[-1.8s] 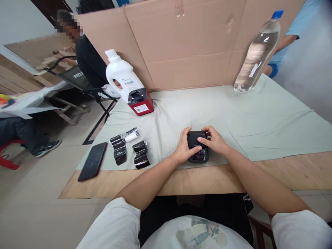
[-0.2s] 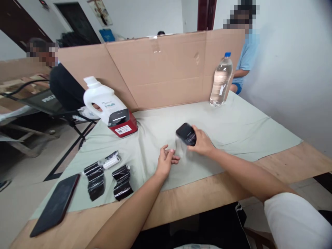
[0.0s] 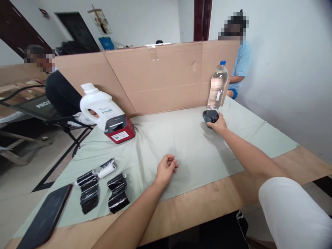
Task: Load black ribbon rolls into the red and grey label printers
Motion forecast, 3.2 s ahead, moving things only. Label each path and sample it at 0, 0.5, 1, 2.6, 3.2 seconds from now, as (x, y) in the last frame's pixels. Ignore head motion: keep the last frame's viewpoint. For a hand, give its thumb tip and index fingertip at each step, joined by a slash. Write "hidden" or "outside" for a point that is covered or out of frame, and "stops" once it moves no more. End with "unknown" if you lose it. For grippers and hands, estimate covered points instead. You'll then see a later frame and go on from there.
grey label printer: (211, 117) (222, 118) stops
red label printer: (120, 129) (120, 129) (120, 129) (176, 147) (175, 153)
left hand: (178, 159)/(174, 159) (183, 170)/(186, 165) (155, 142)/(156, 138) (191, 160)/(176, 151) (161, 158)/(165, 141)
right hand: (207, 124)/(219, 113) (218, 123)/(234, 116) (200, 149)/(201, 140) (189, 133)/(181, 134) (177, 171)/(176, 165)

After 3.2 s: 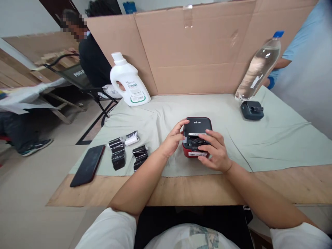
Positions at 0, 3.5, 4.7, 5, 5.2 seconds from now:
black ribbon roll: (118, 151) hidden (202, 144) (200, 144) (199, 144)
right hand: (199, 154)/(199, 148) (211, 173)/(199, 179) (207, 152)/(201, 149) stops

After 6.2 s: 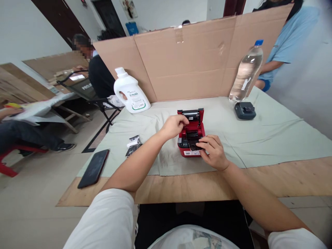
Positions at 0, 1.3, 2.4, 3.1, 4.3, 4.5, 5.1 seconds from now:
grey label printer: (245, 111) (245, 111) (245, 111) (245, 111) (243, 108) (228, 110) (183, 135)
red label printer: (191, 136) (192, 137) (179, 129) (141, 112) stops
left hand: (181, 124)/(189, 123) (191, 152)/(186, 136) (168, 125)/(170, 121) (130, 108)/(129, 108) (191, 147)/(193, 148) (190, 144)/(191, 141) (184, 139)/(175, 127)
right hand: (202, 148)/(195, 146) (192, 151)/(197, 134) (201, 145)/(198, 135) (194, 149)/(192, 143) (237, 112)/(249, 106) (225, 115)/(234, 109) (188, 145)/(189, 134)

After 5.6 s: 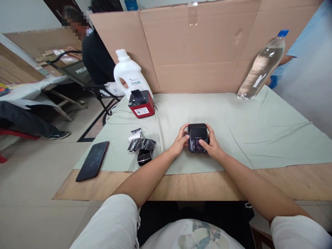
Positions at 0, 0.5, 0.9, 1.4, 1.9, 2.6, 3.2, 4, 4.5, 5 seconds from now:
black ribbon roll: hidden hidden hidden (199, 141) (199, 141) (201, 138) (202, 138) (115, 160) stops
white roll with black ribbon: (136, 134) (136, 134) (136, 134) (136, 134) (136, 134) (136, 134) (136, 134) (136, 134) (136, 135) (174, 139)
left hand: (190, 136)/(188, 124) (189, 137)/(189, 124) (191, 137)/(189, 125) (191, 140)/(191, 126) (191, 138)/(191, 127) (198, 137)/(201, 135) (197, 137)/(200, 133) (119, 154)/(118, 150) (133, 142)/(139, 132) (171, 138)/(175, 132)
right hand: (199, 140)/(206, 125) (200, 140)/(206, 125) (200, 140)/(205, 125) (210, 132)/(207, 130) (203, 138)/(204, 124) (209, 132)/(204, 130) (210, 131)/(205, 130) (208, 132)/(205, 131) (208, 133)/(205, 131) (205, 134)/(205, 130)

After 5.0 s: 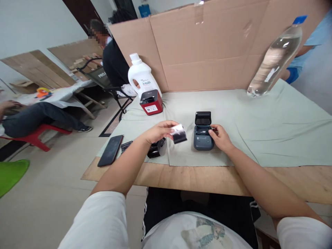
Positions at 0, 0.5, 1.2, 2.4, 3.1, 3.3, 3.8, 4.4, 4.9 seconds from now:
grey label printer: (203, 136) (204, 137) (203, 135) (204, 136) (203, 137) (204, 137) (204, 137) (232, 115) (267, 101)
white roll with black ribbon: (178, 133) (204, 131) (204, 130) hidden hidden hidden hidden hidden hidden
left hand: (175, 131)/(180, 127) (202, 132)/(205, 129) (198, 120)/(198, 113) (198, 130)/(201, 128) (198, 132)/(196, 123) (199, 134)/(197, 122) (199, 135)/(197, 123) (200, 133)/(198, 130) (202, 136)/(201, 135)
right hand: (209, 130)/(210, 126) (208, 138)/(207, 126) (204, 142)/(203, 137) (207, 140)/(204, 141) (208, 132)/(209, 130) (208, 134)/(212, 128) (208, 133)/(211, 128) (236, 111)/(237, 110) (265, 100)/(273, 98)

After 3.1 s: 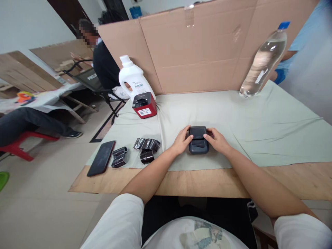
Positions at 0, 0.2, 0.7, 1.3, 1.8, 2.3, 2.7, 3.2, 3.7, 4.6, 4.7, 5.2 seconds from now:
grey label printer: (198, 140) (199, 140) (199, 140) (226, 117) (258, 102) (261, 104) stops
red label printer: (145, 105) (145, 105) (145, 105) (145, 105) (145, 105) (145, 105) (145, 106) (150, 106) (198, 125) (202, 132) stops
left hand: (193, 135)/(191, 126) (194, 137)/(192, 125) (194, 138)/(192, 126) (195, 136)/(193, 132) (197, 139)/(196, 137) (164, 100)/(162, 94) (145, 93)/(141, 97) (160, 106)/(148, 100) (207, 136)/(195, 122) unknown
right hand: (203, 135)/(204, 132) (203, 136)/(207, 131) (203, 136)/(206, 130) (229, 112)/(230, 112) (256, 101)/(264, 99) (212, 135)/(210, 131) (212, 134)/(211, 131) (212, 133)/(212, 130) (213, 132)/(212, 128) (218, 132)/(214, 121) (217, 132)/(214, 120) (204, 141)/(204, 137)

